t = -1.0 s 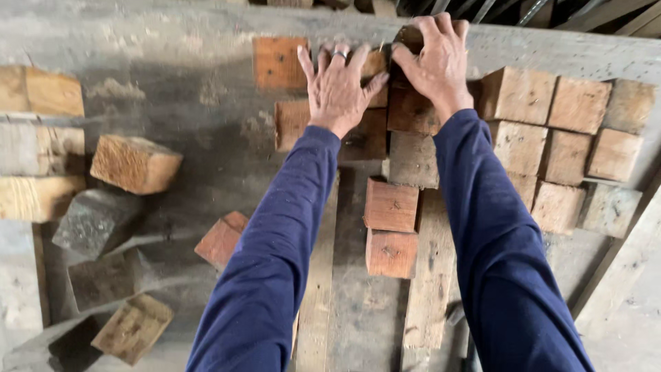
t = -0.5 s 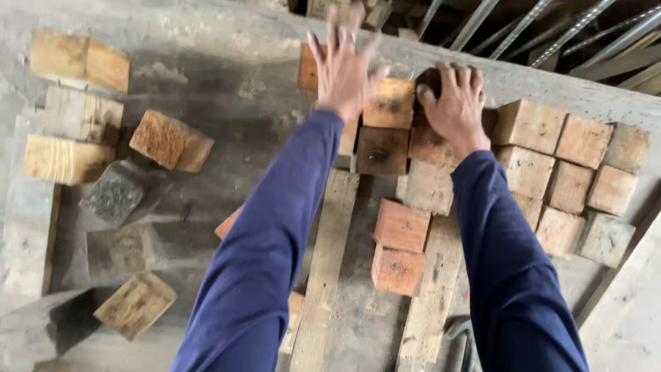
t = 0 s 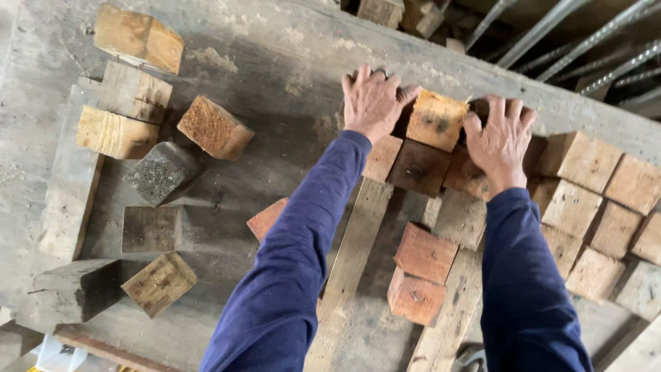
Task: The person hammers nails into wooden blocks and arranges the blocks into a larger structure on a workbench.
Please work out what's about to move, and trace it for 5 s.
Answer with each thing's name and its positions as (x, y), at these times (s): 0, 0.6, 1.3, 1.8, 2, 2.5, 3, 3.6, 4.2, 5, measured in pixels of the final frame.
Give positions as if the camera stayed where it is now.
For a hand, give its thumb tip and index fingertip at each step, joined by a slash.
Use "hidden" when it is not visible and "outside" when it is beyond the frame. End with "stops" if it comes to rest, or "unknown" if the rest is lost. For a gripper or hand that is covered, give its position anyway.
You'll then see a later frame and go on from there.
brown wooden block with dark end: (490, 116) (436, 126) (262, 346) (248, 320) (239, 309) (255, 307) (237, 308) outside (54, 348) (96, 312)
tan wooden block: (159, 284) (159, 284) (159, 284) (161, 291) (165, 292) (139, 325) outside outside (82, 335) (73, 344)
left hand: (418, 88)/(394, 80) (424, 112)/(425, 75) (200, 332)/(156, 311) (180, 312)/(157, 285) (177, 317)/(167, 288) (122, 328)/(152, 299) outside/(152, 359) outside (107, 340)/(81, 330) (99, 327)/(82, 326)
right hand: (470, 115)/(487, 95) (429, 123)/(441, 96) (286, 358)/(286, 321) (271, 326)/(281, 299) (265, 312)/(278, 296) (280, 301)/(300, 290) (274, 296)/(285, 274) outside/(256, 353) (96, 349)/(84, 318) (116, 301)/(120, 286)

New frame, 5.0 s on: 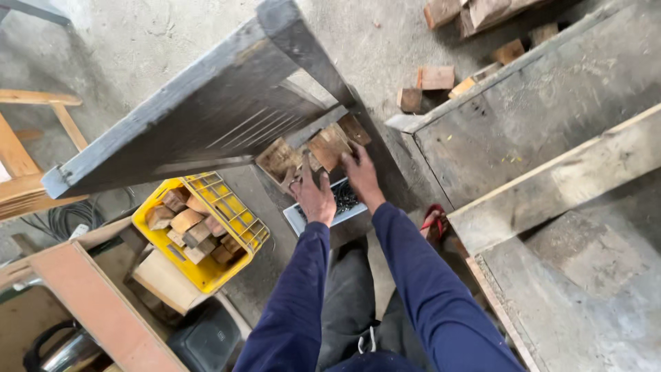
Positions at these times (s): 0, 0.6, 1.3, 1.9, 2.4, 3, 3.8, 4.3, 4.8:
brown wooden block with dark end: (329, 147) (317, 139) (317, 139) (317, 139) (317, 139) (317, 139) (317, 139) (317, 139) hidden
grey-brown wooden block: (573, 251) (573, 251) (614, 297) (354, 108) (363, 126) (363, 126) (363, 126) (363, 126) hidden
weathered wooden block with pale orange end: outside outside outside (412, 204) (379, 149) (391, 152) (410, 157) (410, 157) hidden
pale yellow wooden block: outside outside outside outside outside outside outside (326, 159) (315, 147)
speckled dark grey wooden block: outside outside outside outside outside outside outside (451, 222) (357, 123)
left hand: (326, 169)/(303, 148) (351, 187)/(331, 164) (556, 326)/(548, 264) (362, 141)/(340, 110) (368, 177)/(362, 145) (617, 253)/(645, 220) outside (325, 167)/(297, 164) (304, 150)/(284, 157)
right hand: (343, 150)/(350, 135) (357, 198)/(356, 181) outside (397, 231)/(426, 191) (372, 180)/(383, 135) (579, 282)/(597, 267) outside (451, 265)/(506, 202) (345, 152)/(356, 97)

